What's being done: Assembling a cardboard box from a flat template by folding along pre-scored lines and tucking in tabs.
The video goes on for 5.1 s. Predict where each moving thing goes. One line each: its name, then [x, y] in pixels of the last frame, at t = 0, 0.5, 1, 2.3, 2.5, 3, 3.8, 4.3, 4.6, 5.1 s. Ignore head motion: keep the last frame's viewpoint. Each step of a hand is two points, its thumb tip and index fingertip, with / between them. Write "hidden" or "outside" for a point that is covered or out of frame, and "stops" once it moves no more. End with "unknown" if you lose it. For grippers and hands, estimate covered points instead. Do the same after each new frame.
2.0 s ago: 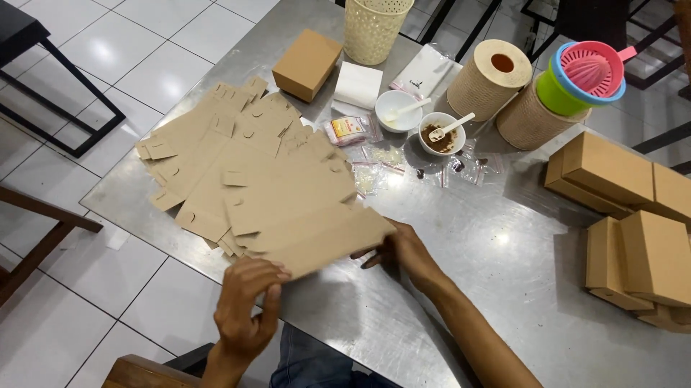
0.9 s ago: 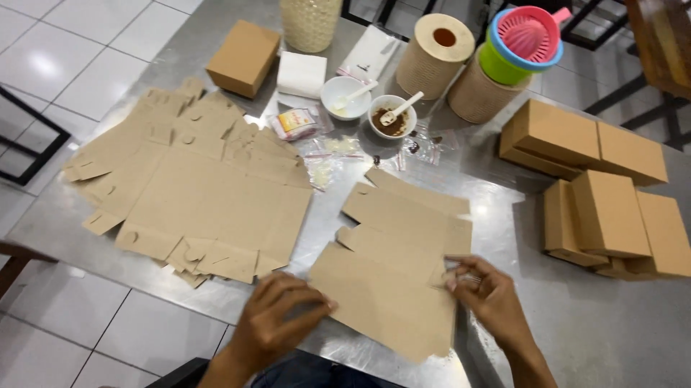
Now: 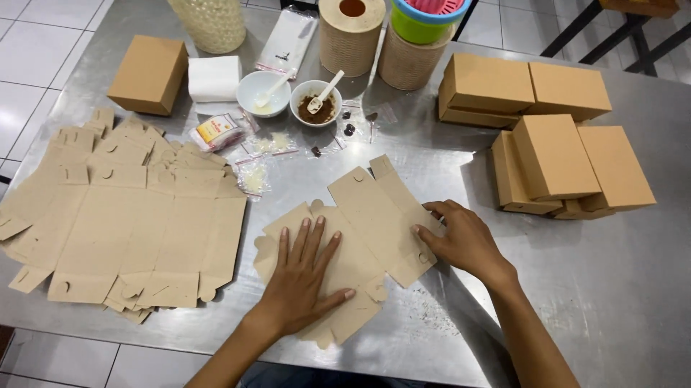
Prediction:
flat brown cardboard box template: [348, 248] [339, 249] [334, 248] [325, 232] stops
left hand: [356, 290]/[338, 236] [362, 262]/[340, 232] [379, 263]/[366, 200] [384, 249]/[389, 206] [382, 249]/[386, 204] [382, 256]/[385, 205] stops
right hand: [418, 229]/[426, 209] [419, 273]/[416, 264] [387, 276]/[403, 264] [390, 275]/[392, 187] [388, 277]/[392, 187] [389, 252]/[401, 179] [395, 210]/[416, 157] [396, 197]/[412, 151] [393, 208]/[408, 154] [392, 245]/[403, 164]

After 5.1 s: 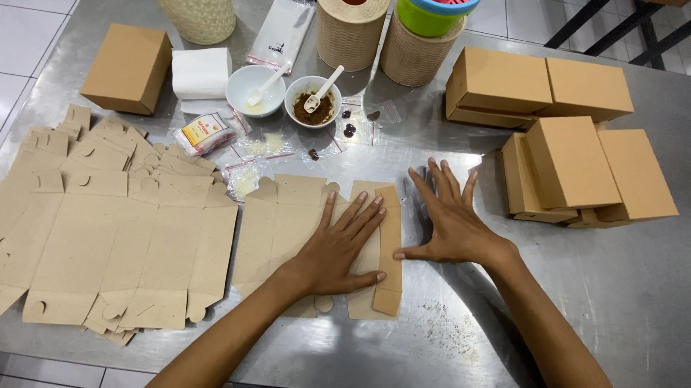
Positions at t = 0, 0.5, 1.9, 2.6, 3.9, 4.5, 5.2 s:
right hand: [396, 259]/[408, 171] [390, 298]/[396, 185] [395, 203]/[410, 165] [395, 274]/[405, 177] [394, 242]/[415, 160] [397, 202]/[405, 173] [396, 245]/[405, 193]

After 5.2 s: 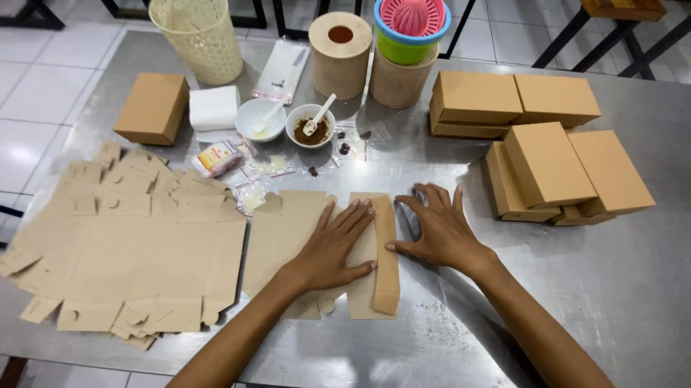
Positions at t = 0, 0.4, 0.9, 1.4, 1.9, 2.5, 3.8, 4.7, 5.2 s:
flat brown cardboard box template: [325, 254] [324, 258] [339, 254] [360, 214] [330, 242] [341, 248] [332, 256] [335, 263] [335, 263]
left hand: [376, 266]/[375, 217] [378, 270]/[375, 217] [359, 247]/[355, 195] [286, 211]/[296, 193] [259, 215]/[293, 190] [394, 306]/[399, 252] [382, 267]/[381, 228] [389, 278]/[399, 234] [398, 297]/[405, 250]
right hand: [391, 248]/[397, 201] [384, 270]/[402, 223] [422, 247]/[405, 219] [461, 206]/[457, 201] [413, 236]/[414, 243] [419, 244]/[417, 248] [421, 225]/[425, 209] [414, 251]/[400, 223] [410, 237]/[402, 216]

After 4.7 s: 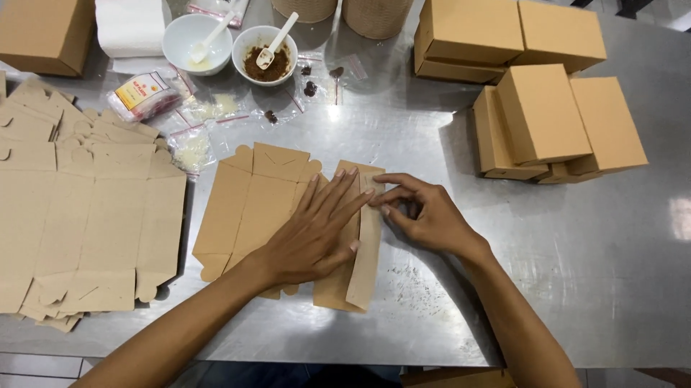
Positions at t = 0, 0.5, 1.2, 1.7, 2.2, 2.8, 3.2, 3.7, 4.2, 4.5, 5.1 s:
left hand: [359, 244]/[372, 193] [369, 264]/[379, 211] [367, 252]/[374, 198] [366, 254]/[374, 200] [366, 254]/[376, 200] stops
right hand: [388, 212]/[373, 180] [384, 196]/[376, 172] [378, 222]/[373, 168] [370, 264]/[364, 180] [368, 283]/[366, 179] [373, 234]/[373, 173] [378, 203]/[378, 166] [383, 199]/[380, 159] [379, 229]/[379, 165] [372, 259]/[380, 168] [370, 272]/[381, 166]

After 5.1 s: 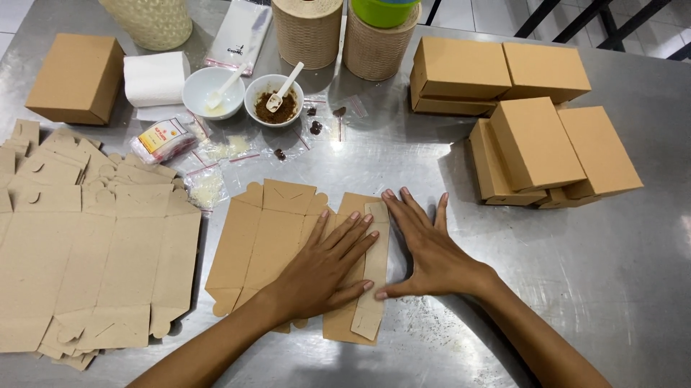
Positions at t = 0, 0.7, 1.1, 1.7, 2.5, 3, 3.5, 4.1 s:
right hand: [378, 301]/[383, 197] [386, 229]/[388, 187] [385, 229]/[386, 192] [379, 270]/[380, 200] [375, 298]/[378, 204] [385, 242]/[385, 197] [386, 229]/[384, 199] [378, 256]/[384, 197]

